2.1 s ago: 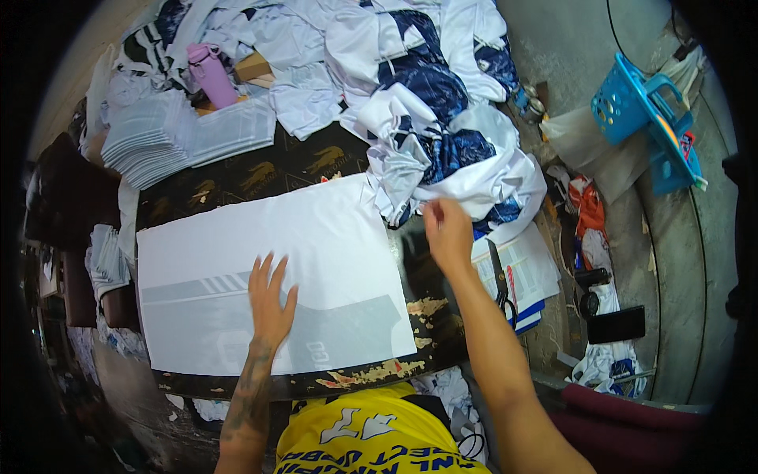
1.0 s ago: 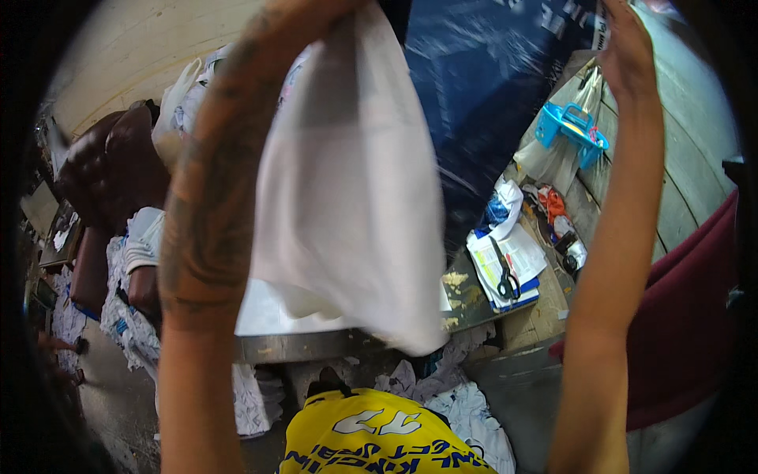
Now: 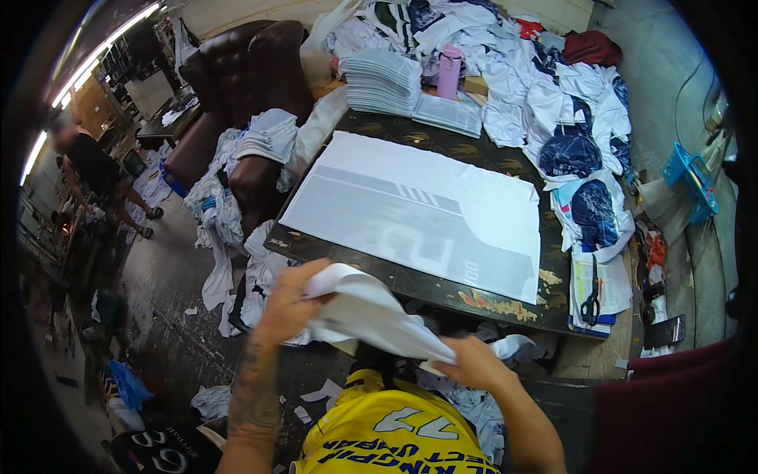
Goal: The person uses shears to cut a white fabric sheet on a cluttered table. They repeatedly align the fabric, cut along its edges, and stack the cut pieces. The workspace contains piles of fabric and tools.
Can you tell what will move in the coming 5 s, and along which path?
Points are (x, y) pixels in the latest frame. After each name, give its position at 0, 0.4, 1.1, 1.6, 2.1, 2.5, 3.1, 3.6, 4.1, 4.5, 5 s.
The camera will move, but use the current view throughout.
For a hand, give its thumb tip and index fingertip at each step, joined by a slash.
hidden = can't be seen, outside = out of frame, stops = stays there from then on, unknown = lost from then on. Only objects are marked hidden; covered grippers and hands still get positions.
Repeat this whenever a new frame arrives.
white fabric sheet with navy Phantom jersey print: (373, 314) (430, 273) (420, 215) (408, 225) (398, 214) (403, 228) (410, 255) (421, 231) (428, 219) (422, 226) (419, 243)
left hand: (334, 301)/(338, 279) (263, 240)/(269, 230) (314, 127)/(308, 123) (332, 148)/(331, 142) (258, 250)/(251, 245) (263, 251)/(258, 244) (332, 311)/(346, 309) (244, 267)/(228, 256) (328, 162)/(319, 165) (337, 150)/(326, 150) (365, 160)/(356, 148)
right hand: (443, 365)/(442, 341) (589, 303)/(594, 294) (581, 212)/(575, 210) (546, 229)/(548, 235) (539, 307)/(542, 287) (518, 336)/(522, 315) (478, 349)/(482, 349) (530, 347)/(541, 341) (552, 213)/(553, 226) (537, 207)/(543, 219) (536, 223)/(542, 223)

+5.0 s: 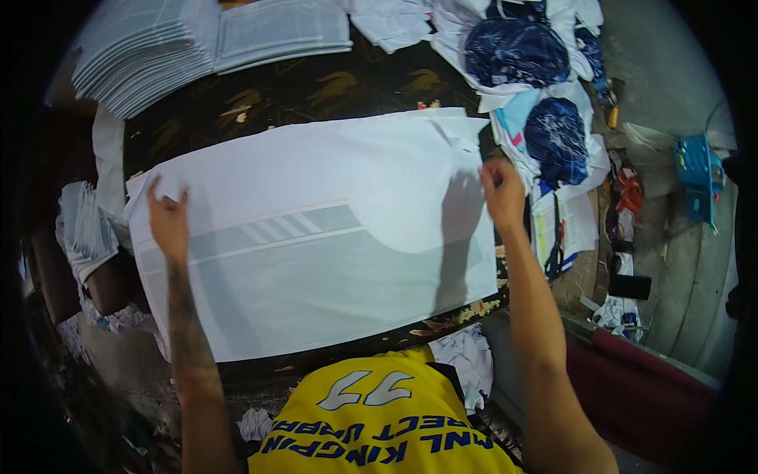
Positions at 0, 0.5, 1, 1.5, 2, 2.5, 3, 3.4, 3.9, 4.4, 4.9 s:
white fabric sheet with navy Phantom jersey print: (320, 235) (326, 223) (307, 229) (297, 224) (306, 228) (315, 220) (347, 218) (348, 219) (335, 218) (308, 221) (301, 224)
left hand: (187, 191)/(166, 180) (422, 252)/(427, 227) (339, 261)/(309, 239) (176, 337)/(174, 339) (165, 346)/(161, 349) (211, 311)/(195, 305) (451, 180)/(453, 173) (453, 256)/(454, 237) (311, 341)/(312, 333) (268, 339)/(236, 329) (191, 351)/(189, 356)
right hand: (480, 175)/(487, 172) (475, 286)/(484, 287) (480, 281)/(487, 279) (501, 263)/(506, 267) (523, 267)/(527, 271) (493, 277)/(496, 273) (484, 305)/(486, 304) (485, 273)/(494, 282) (481, 282)/(488, 287) (483, 280)/(491, 276) (429, 309)/(434, 317)

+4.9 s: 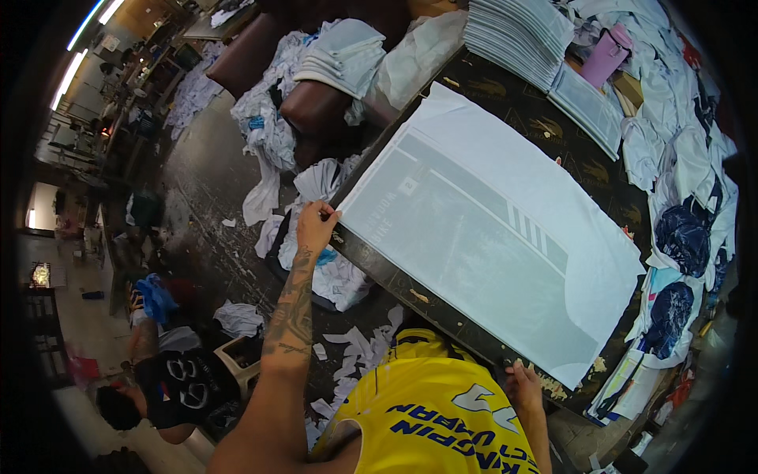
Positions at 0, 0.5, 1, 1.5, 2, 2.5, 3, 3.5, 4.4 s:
white fabric sheet with navy Phantom jersey print: (497, 231) (493, 229) (495, 231) (515, 247) (515, 247) (515, 247) (522, 247) (519, 254) (514, 257)
large shears with dark green handles: (616, 393) (616, 393) (616, 393) (616, 393) (612, 391) (526, 439) (532, 399) (528, 400) (531, 370)
left hand: (333, 212)/(324, 212) (332, 212)/(325, 206) (406, 180)/(403, 156) (477, 184)/(486, 160) (593, 305)/(597, 301) (535, 366)/(540, 361) (537, 362)/(543, 359) (539, 361)/(545, 359) (537, 346)/(544, 355)
right hand: (523, 363)/(516, 373) (538, 351)/(532, 365) (553, 374)/(549, 388) (592, 403)/(602, 404) (594, 404)/(602, 404) (494, 453)/(493, 459) (497, 410)/(495, 416) (491, 408)/(485, 420) (513, 354)/(493, 363)

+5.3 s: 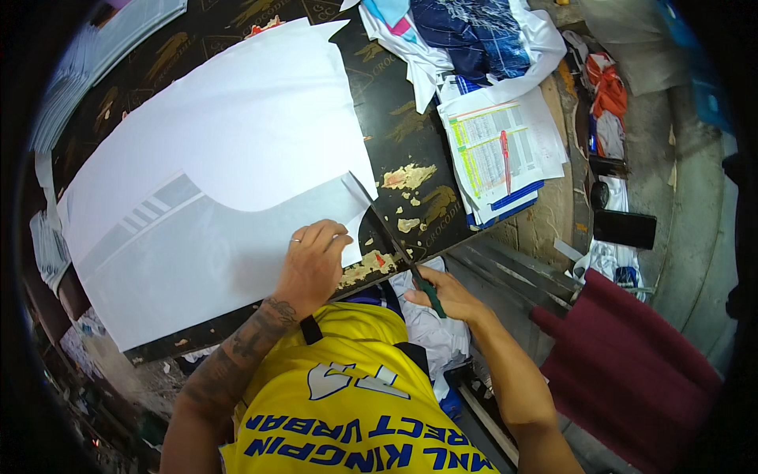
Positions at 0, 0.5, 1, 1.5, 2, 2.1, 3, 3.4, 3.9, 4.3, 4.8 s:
white fabric sheet with navy Phantom jersey print: (219, 190) (223, 193) (219, 194) (240, 198) (241, 196) (242, 197) (231, 200) (215, 201) (208, 213) (201, 213) (199, 211)
large shears with dark green handles: (403, 255) (400, 248) (452, 216) (403, 150) (396, 153) (398, 151) (349, 192) (316, 228) (261, 233) (242, 219) (240, 139)
left hand: (343, 268)/(354, 253) (335, 253)/(345, 237) (372, 243)/(365, 212) (383, 237)/(368, 212) (382, 235)/(368, 210) (385, 236)/(368, 210) (384, 238)/(368, 212) (289, 307)/(290, 291) (291, 313)/(298, 298) (287, 303)/(293, 280) (231, 228)/(215, 200)
right hand: (405, 301)/(414, 292) (392, 293)/(422, 296) (478, 248)/(496, 242) (455, 168)/(455, 142) (446, 173)/(454, 142) (447, 173)/(459, 142) (394, 227)/(413, 194) (348, 280)/(382, 254) (271, 288)/(318, 277) (255, 272)/(290, 269) (279, 150)/(303, 117)

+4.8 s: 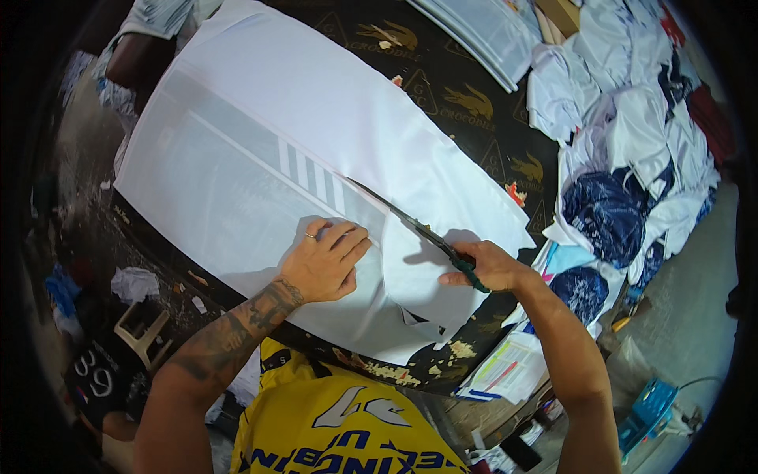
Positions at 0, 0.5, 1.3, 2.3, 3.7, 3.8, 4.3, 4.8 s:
white fabric sheet with navy Phantom jersey print: (308, 190) (282, 183) (276, 172) (275, 171) (321, 276) (320, 267) (342, 277) (330, 276)
large shears with dark green handles: (424, 232) (395, 209) (364, 182) (264, 108) (337, 371) (331, 371) (287, 364) (313, 339)
left hand: (350, 272)/(365, 243) (356, 278)/(370, 247) (366, 280)/(377, 255) (371, 285)/(386, 256) (414, 318)/(440, 313) (412, 319)/(433, 310) (341, 328)/(348, 323) (355, 306)/(369, 301)
right hand: (442, 282)/(464, 270) (411, 261)/(449, 252) (367, 234)/(407, 225) (256, 154)/(300, 133) (303, 378)/(295, 389) (300, 372)/(289, 381) (253, 372)/(253, 376) (282, 336)/(276, 334)

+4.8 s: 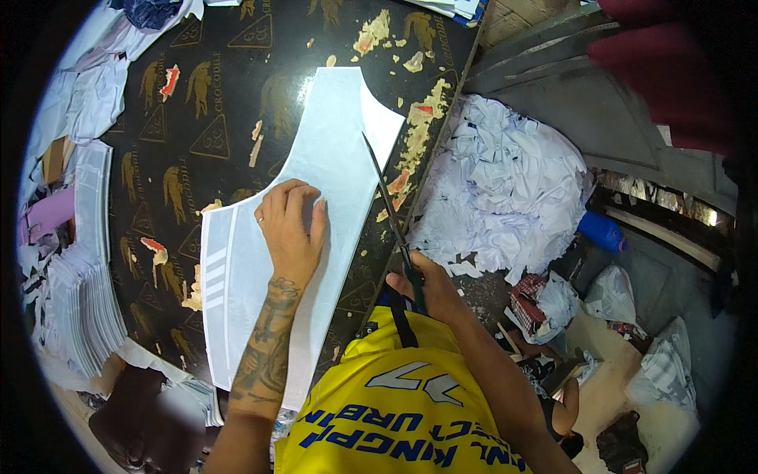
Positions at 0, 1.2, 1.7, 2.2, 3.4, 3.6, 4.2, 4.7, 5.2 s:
white fabric sheet with navy Phantom jersey print: (278, 255) (295, 231) (291, 256) (293, 243) (242, 297) (253, 299) stops
folded white fabric sheet with faint number print: hidden hidden hidden hidden (347, 192) (347, 192) (343, 206) (340, 202) (336, 208)
large shears with dark green handles: (398, 231) (371, 176) (464, 51) (409, 72) (478, 103) (473, 135) (449, 158) (421, 168) (399, 172)
left hand: (323, 206)/(314, 190) (317, 222)/(314, 200) (402, 126)/(392, 113) (253, 330)/(242, 365) (322, 339)/(318, 341) (384, 244)/(372, 241) (409, 220)/(395, 208) (412, 221)/(397, 208) (415, 223)/(400, 209)
right hand: (383, 278)/(398, 273) (338, 219)/(368, 239) (469, 104)/(503, 115) (429, 105)/(456, 106) (527, 112)/(525, 99) (522, 143)/(512, 123) (498, 184)/(510, 159) (473, 195)/(489, 168) (442, 204)/(463, 170)

